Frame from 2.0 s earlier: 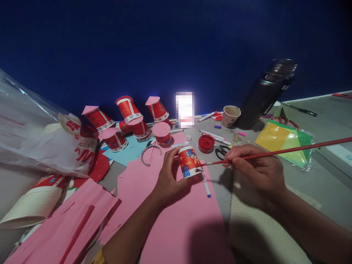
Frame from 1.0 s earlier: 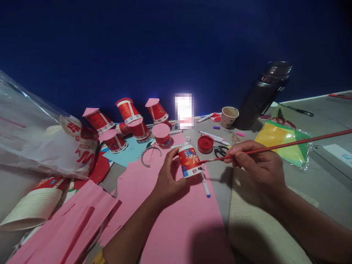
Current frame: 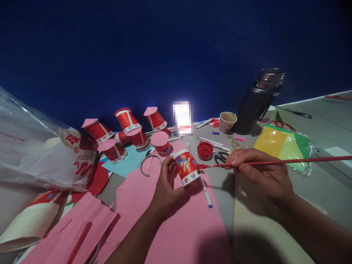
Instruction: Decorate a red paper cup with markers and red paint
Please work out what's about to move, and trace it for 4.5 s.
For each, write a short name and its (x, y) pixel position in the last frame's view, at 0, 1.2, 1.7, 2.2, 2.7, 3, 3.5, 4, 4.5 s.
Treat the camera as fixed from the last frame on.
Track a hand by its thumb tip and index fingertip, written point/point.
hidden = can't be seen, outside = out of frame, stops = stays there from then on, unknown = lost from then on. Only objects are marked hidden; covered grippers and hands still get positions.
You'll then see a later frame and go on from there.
long red paintbrush: (275, 162) (270, 166) (269, 168) (271, 167) (279, 161) (282, 162) (284, 162) (285, 162) (283, 178)
left hand: (192, 184)/(176, 158) (196, 186)/(178, 159) (198, 187)/(180, 159) (194, 188)/(180, 158) (191, 183)/(177, 158) (192, 182)/(177, 158) (191, 183)/(177, 157) (193, 182)/(176, 157) (184, 176)/(164, 157)
right hand: (239, 165)/(234, 168) (238, 167)/(232, 172) (236, 171)/(230, 176) (238, 173)/(233, 177) (239, 165)/(235, 170) (239, 165)/(234, 170) (239, 166)/(233, 170) (239, 164)/(234, 169) (240, 171)/(234, 173)

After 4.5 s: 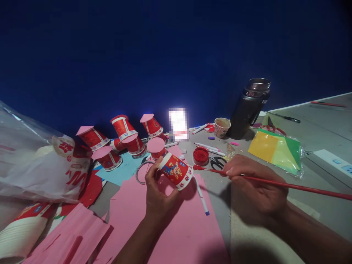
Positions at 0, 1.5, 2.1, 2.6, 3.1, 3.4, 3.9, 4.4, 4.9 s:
red printed paper cup: (177, 172) (177, 173) (177, 172) (172, 167) (175, 179) (185, 185) (190, 186) stops
long red paintbrush: (272, 183) (272, 198) (274, 197) (278, 185) (256, 166) stops
left hand: (180, 183)/(160, 165) (178, 183)/(161, 163) (178, 183)/(160, 162) (177, 181)/(159, 162) (160, 175)/(185, 181) (170, 175)/(197, 189) (177, 177)/(202, 193) (174, 175)/(204, 194) (175, 174)/(204, 193)
right hand: (233, 177)/(227, 179) (225, 184)/(220, 187) (227, 182)/(221, 185) (232, 175)/(228, 175) (234, 164)/(233, 164) (227, 166)/(225, 168) (221, 167)/(219, 167) stops

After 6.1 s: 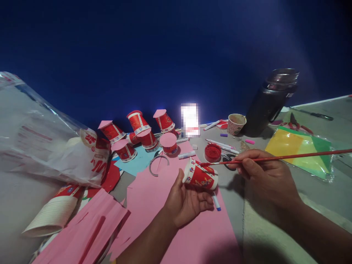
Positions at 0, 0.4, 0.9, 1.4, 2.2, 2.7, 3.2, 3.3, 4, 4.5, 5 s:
red printed paper cup: (200, 175) (196, 173) (196, 177) (204, 180) (209, 191) (209, 188) (204, 182) (202, 181) (194, 171) stops
long red paintbrush: (276, 158) (280, 152) (290, 150) (247, 205) (238, 205) (242, 202) (279, 197) (321, 181) (286, 154) (281, 153) (278, 155)
left hand: (182, 167)/(210, 178) (180, 166)/(206, 176) (189, 191)/(198, 165) (209, 210)/(203, 164) (206, 209)/(205, 164) (212, 219)/(202, 165) (207, 203)/(196, 164) (207, 201)/(195, 164) (207, 191)/(182, 160) (210, 199)/(183, 161) (209, 198)/(183, 161)
right hand: (237, 157)/(235, 160) (246, 151)/(242, 155) (251, 142)/(245, 144) (217, 214)/(213, 155) (215, 221)/(205, 168) (218, 216)/(210, 165) (242, 176)/(232, 154) (262, 163)/(242, 152) (258, 156)/(247, 162) (252, 156)/(244, 162) (249, 159)/(242, 164)

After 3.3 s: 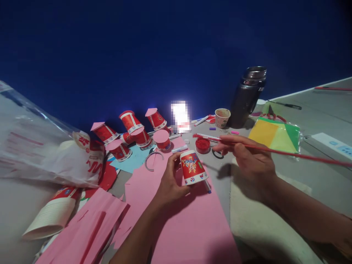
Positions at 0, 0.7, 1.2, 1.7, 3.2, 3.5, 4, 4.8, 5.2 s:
red printed paper cup: (192, 168) (185, 161) (187, 162) (186, 162) (188, 163) stops
long red paintbrush: (272, 151) (251, 135) (249, 135) (248, 137) (251, 135) stops
left hand: (197, 184)/(185, 155) (196, 176)/(174, 152) (199, 181)/(175, 154) (198, 180)/(175, 154) (198, 183)/(177, 153) stops
right hand: (235, 144)/(220, 138) (232, 140)/(226, 146) (229, 141)/(224, 147) (226, 143)/(223, 149) (232, 140)/(226, 147) (230, 140)/(225, 148) (233, 139)/(228, 145) (231, 141)/(226, 148) (231, 143)/(227, 148)

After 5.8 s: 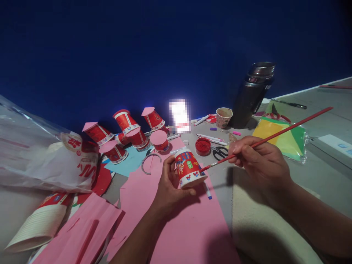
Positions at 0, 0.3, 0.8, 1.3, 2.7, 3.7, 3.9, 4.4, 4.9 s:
red printed paper cup: (189, 168) (189, 168) (190, 169) (180, 165) stops
long red paintbrush: (266, 140) (265, 140) (264, 142) (270, 143) (269, 149) (273, 142) (272, 142) (275, 139) (271, 142)
left hand: (199, 193)/(176, 158) (200, 193)/(177, 158) (201, 194)/(178, 158) (192, 177)/(163, 159) stops
right hand: (241, 146)/(233, 153) (241, 147)/(233, 154) (238, 150)/(232, 156) (239, 149)/(232, 154) (234, 152)/(228, 156) (236, 148)/(229, 154) (231, 149)/(226, 156) (237, 144)/(231, 152) (234, 149)/(227, 155)

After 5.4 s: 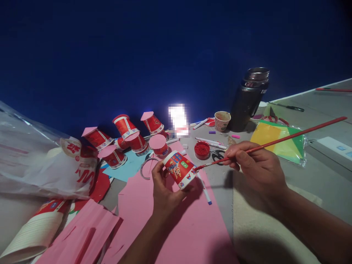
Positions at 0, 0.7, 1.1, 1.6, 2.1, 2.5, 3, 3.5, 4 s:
red printed paper cup: (180, 169) (179, 167) (177, 164) (178, 165) (179, 168) (178, 167) (180, 168) (179, 168) (191, 179)
long red paintbrush: (270, 144) (286, 139) (277, 132) (259, 117) (212, 120) (199, 119) (196, 122) stops
left hand: (192, 183)/(165, 163) (188, 181)/(167, 158) (184, 175)/(165, 158) (184, 173)/(166, 158) (181, 174)/(166, 160) (181, 173)/(166, 160) (182, 174)/(167, 161) (185, 178)/(166, 161) (189, 198)/(181, 163)
right hand: (234, 149)/(228, 158) (240, 140)/(232, 144) (237, 133)/(230, 139) (235, 121)/(232, 130) (203, 130)/(206, 136) (195, 124)/(199, 129) (193, 123)/(195, 127) (207, 166)/(201, 136) (205, 206)/(195, 151)

